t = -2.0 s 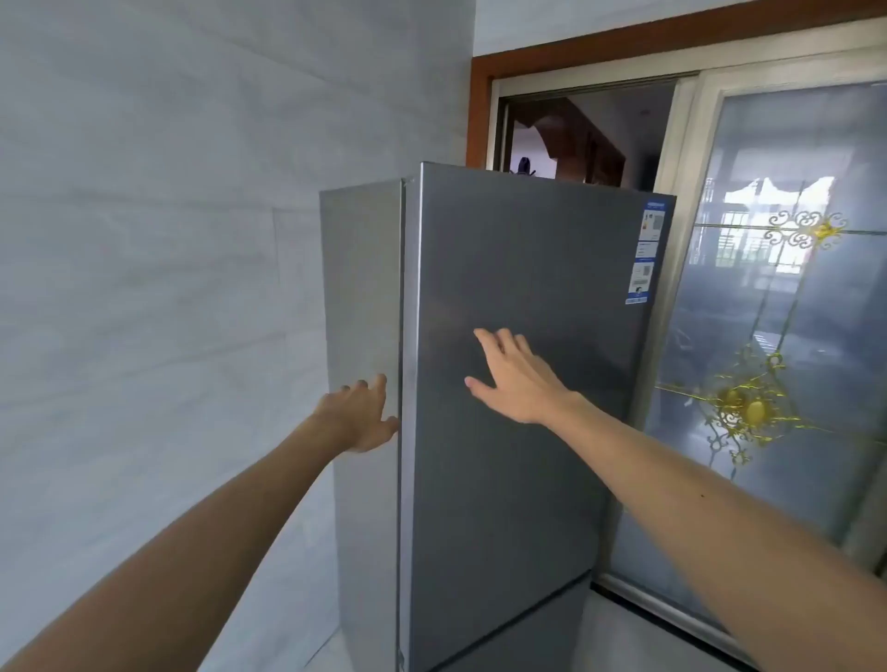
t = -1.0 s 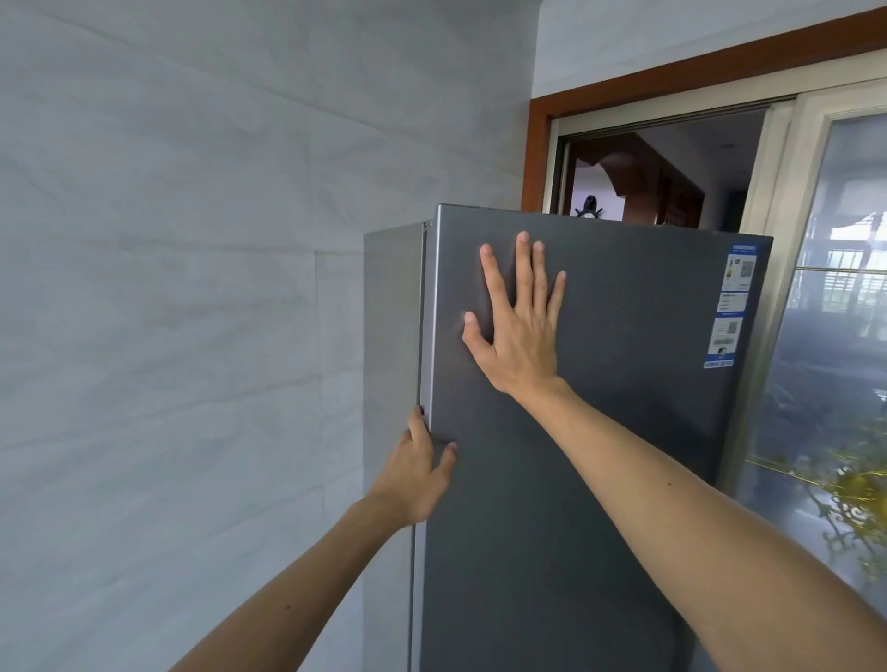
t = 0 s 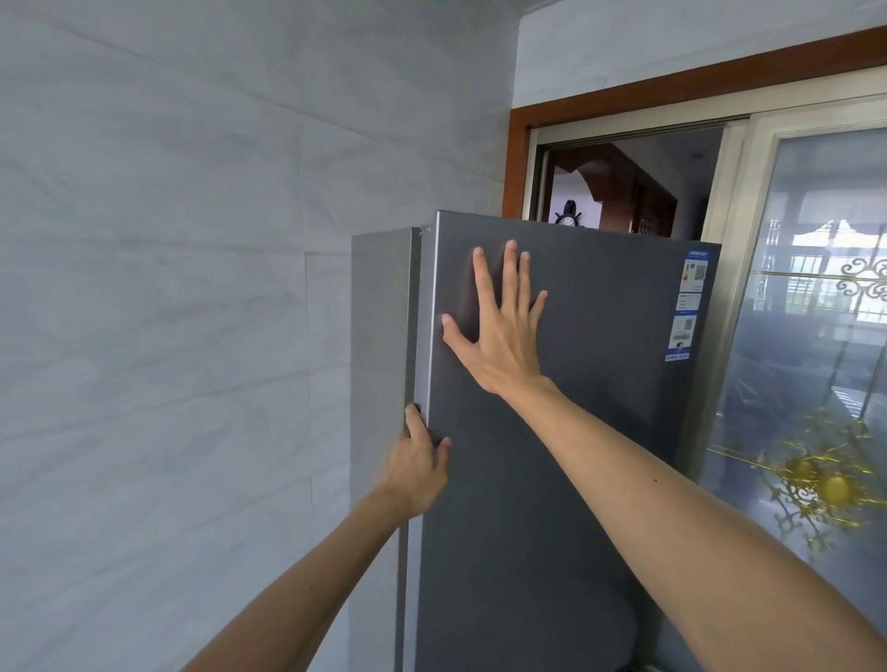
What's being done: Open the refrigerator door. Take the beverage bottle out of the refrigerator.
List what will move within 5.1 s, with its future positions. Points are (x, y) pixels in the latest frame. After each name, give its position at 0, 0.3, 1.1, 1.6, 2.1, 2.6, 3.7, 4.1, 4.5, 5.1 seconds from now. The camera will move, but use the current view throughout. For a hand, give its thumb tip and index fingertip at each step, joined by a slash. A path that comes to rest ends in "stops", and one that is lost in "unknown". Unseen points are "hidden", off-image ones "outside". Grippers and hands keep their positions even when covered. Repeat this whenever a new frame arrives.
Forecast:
gray upper refrigerator door: (554, 464) (553, 477) (676, 573) (818, 580) (875, 568) (860, 555) (865, 537) stops
left hand: (445, 438)/(420, 406) (464, 462)/(441, 423) (731, 641)/(643, 514) outside outside outside (782, 611)/(743, 508) (536, 555)/(524, 466) (453, 531)/(447, 457) (503, 478)/(491, 422)
right hand: (444, 314)/(482, 251) (446, 323)/(508, 253) (756, 385)/(834, 299) outside outside outside outside (687, 536)/(711, 491) (545, 501)/(571, 463) (563, 453)/(575, 421)

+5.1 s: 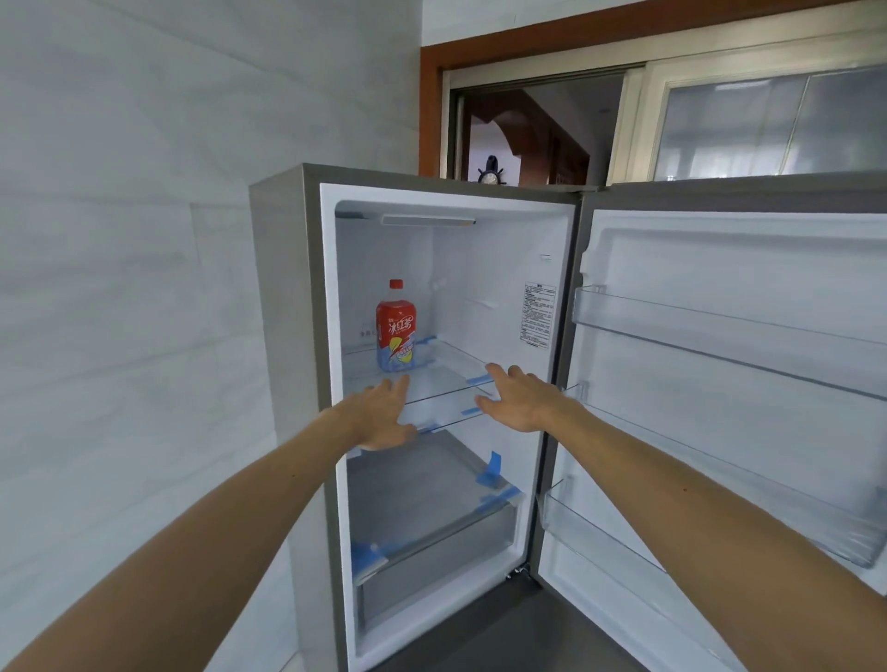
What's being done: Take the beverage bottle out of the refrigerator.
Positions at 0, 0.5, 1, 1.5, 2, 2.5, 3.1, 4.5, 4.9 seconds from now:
red-labeled plastic beverage bottle: (396, 330) (396, 330) (396, 330) (396, 330) (396, 330) (393, 331) (404, 308) (459, 348) (473, 363)
red bottle cap: (396, 284) (396, 284) (396, 284) (396, 284) (396, 284) (393, 285) (406, 254) (467, 276) (482, 288)
left hand: (419, 426)/(406, 373) (440, 390)/(420, 350) (425, 373)/(407, 342) (409, 362)/(392, 343) (404, 347)/(380, 339) (395, 347)/(368, 335) (416, 338)/(397, 331) (414, 365)/(428, 383) (434, 377)/(450, 397)
right hand: (476, 396)/(488, 365) (494, 370)/(495, 344) (473, 360)/(474, 333) (443, 338)/(446, 315) (406, 318)/(412, 292) (389, 318)/(392, 298) (405, 289)/(407, 266) (471, 329)/(464, 295) (492, 346)/(481, 307)

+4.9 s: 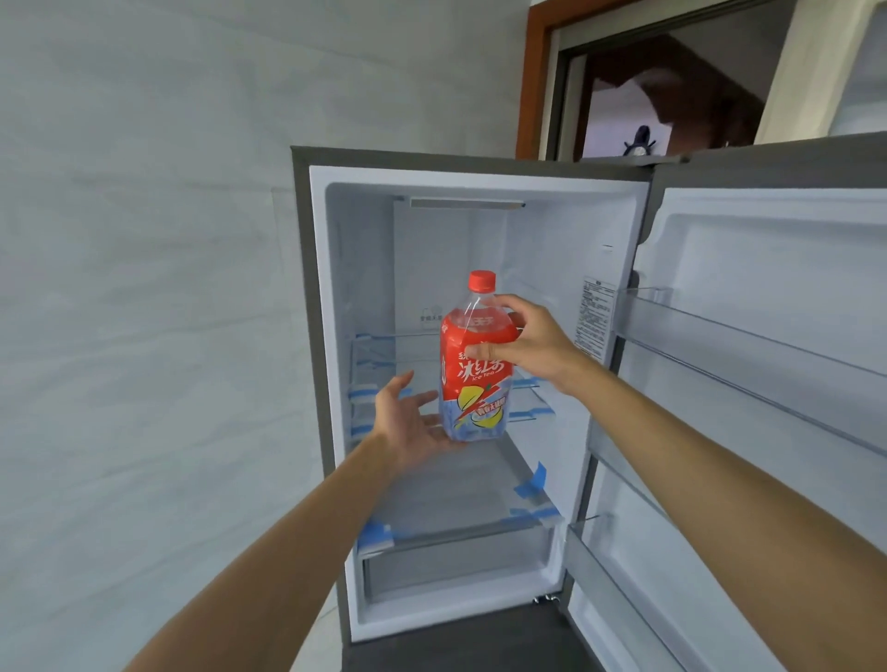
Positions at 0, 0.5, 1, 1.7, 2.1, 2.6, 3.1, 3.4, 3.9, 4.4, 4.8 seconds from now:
red-labeled plastic beverage bottle: (475, 364) (509, 382) (552, 430) (840, 648) outside hidden hidden hidden hidden hidden hidden
red bottle cap: (482, 281) (521, 300) (574, 338) outside hidden hidden hidden hidden hidden hidden hidden
left hand: (419, 373)/(446, 397) (444, 386)/(474, 411) (474, 414)/(512, 448) (668, 548)/(737, 633) outside unknown
right hand: (468, 349)/(477, 303) (495, 364)/(516, 321) (521, 412)/(564, 365) (757, 591)/outside unknown

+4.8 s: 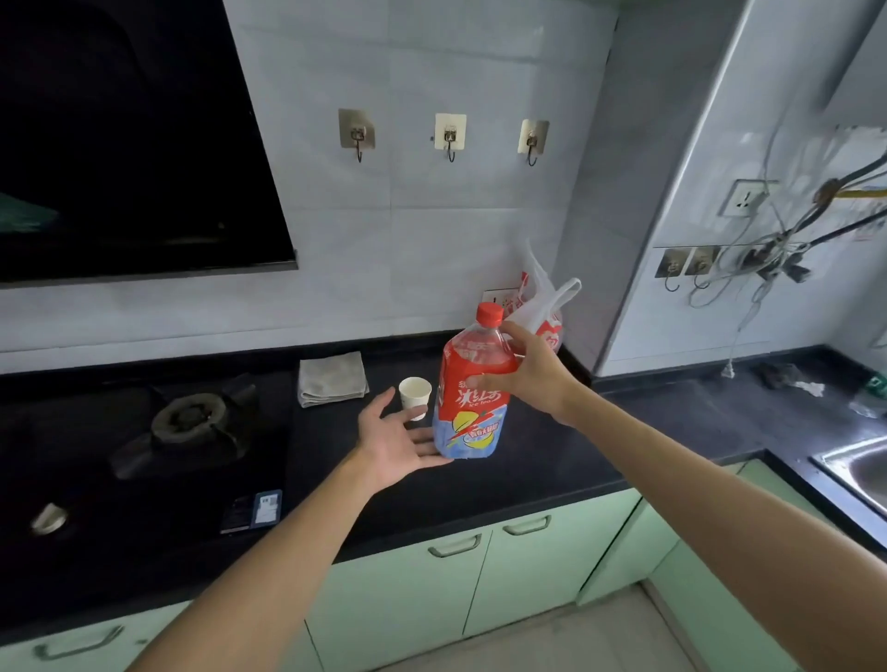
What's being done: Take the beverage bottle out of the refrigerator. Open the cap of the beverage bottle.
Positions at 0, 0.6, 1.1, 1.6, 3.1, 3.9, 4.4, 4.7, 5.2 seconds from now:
red-labeled plastic beverage bottle: (475, 389) (457, 419) (442, 416) (429, 423) (420, 423) stops
red bottle cap: (489, 313) (458, 372) (441, 381) (429, 389) (420, 390) stops
left hand: (402, 388)/(433, 411) (406, 419)/(427, 440) (386, 430)/(406, 446) (384, 432)/(399, 446) (428, 428)/(412, 394) (424, 429)/(411, 404) stops
right hand: (469, 376)/(482, 332) (454, 415)/(455, 377) (436, 423)/(437, 387) (423, 426)/(427, 393) (410, 400)/(432, 391) (402, 386)/(427, 392) (418, 393)/(404, 375) (413, 396)/(410, 379) (430, 398)/(404, 385)

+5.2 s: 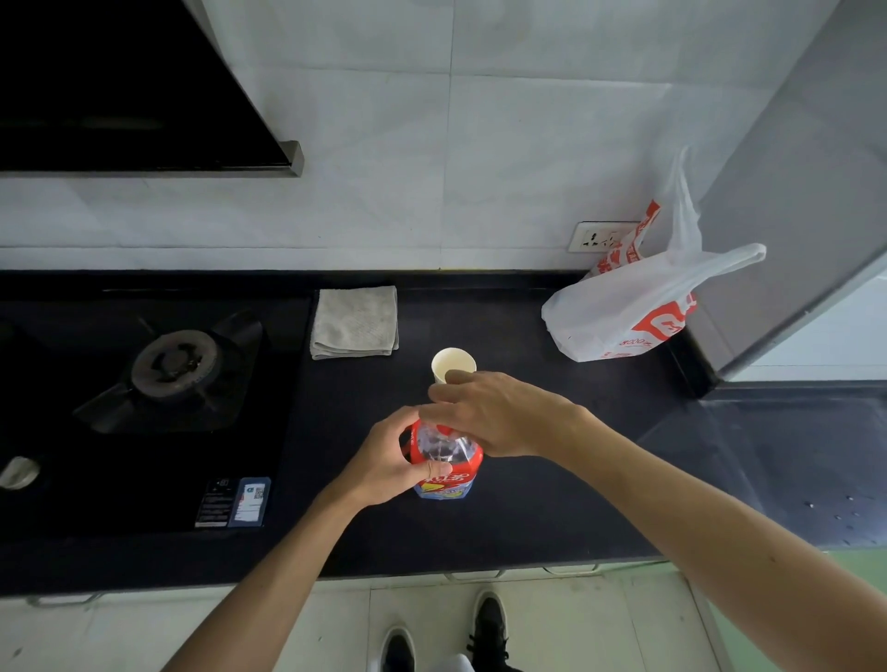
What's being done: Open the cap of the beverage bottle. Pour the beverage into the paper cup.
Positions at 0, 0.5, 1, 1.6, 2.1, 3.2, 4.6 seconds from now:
red-labeled plastic beverage bottle: (446, 456) (448, 459) (446, 460) (448, 457) (456, 453) (464, 448) (458, 443)
red bottle cap: (448, 423) (449, 424) (451, 419) (453, 413) (544, 453) (567, 471) (559, 470)
white paper cup: (453, 366) (453, 366) (453, 366) (453, 366) (453, 366) (453, 366) (479, 369)
left hand: (451, 466)/(440, 416) (451, 469)/(443, 414) (450, 466)/(443, 417) (451, 467)/(442, 415) (462, 465)/(451, 408) (473, 463)/(449, 407) (470, 472)/(449, 404)
right hand: (461, 434)/(423, 410) (449, 435)/(428, 408) (424, 426)/(416, 408) (454, 426)/(433, 406) (531, 466)/(539, 454) (559, 486)/(554, 470) (468, 388)/(482, 339)

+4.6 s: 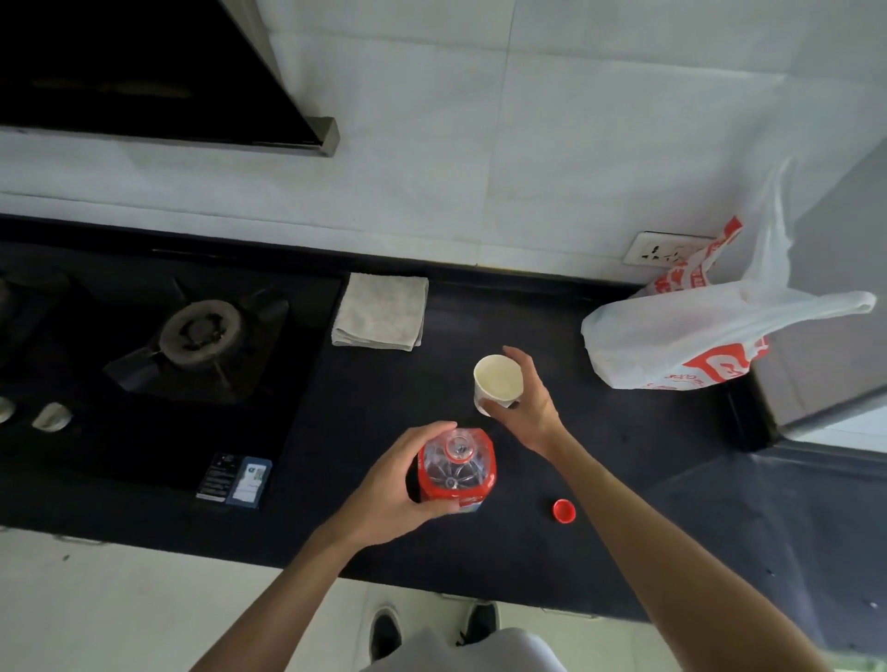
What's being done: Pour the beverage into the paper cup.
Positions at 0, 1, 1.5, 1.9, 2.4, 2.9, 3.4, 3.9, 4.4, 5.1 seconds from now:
red-labeled plastic beverage bottle: (456, 468) (450, 386) (447, 230) (458, 115) (438, 72) (406, 46) (399, 56) (401, 54) (396, 56) (435, 158)
white paper cup: (496, 385) (571, 368) (621, 250) (664, 190) (675, 176) (640, 177) (607, 187) (603, 200) (600, 212) (669, 58)
left hand: (463, 502)/(452, 424) (465, 412)/(466, 320) (479, 260)/(522, 135) (504, 168)/(589, 18) (490, 126)/outside (453, 110)/outside (433, 124)/(545, 7) (423, 115)/(542, 13) (416, 119)/(530, 11) (463, 184)/(495, 42)
right hand: (482, 404)/(505, 352) (546, 382)/(576, 321) (598, 268)/(619, 186) (633, 206)/(653, 113) (645, 185)/(661, 94) (616, 189)/(629, 90) (584, 198)/(593, 110) (581, 210)/(591, 125) (580, 222)/(590, 141) (648, 63)/outside

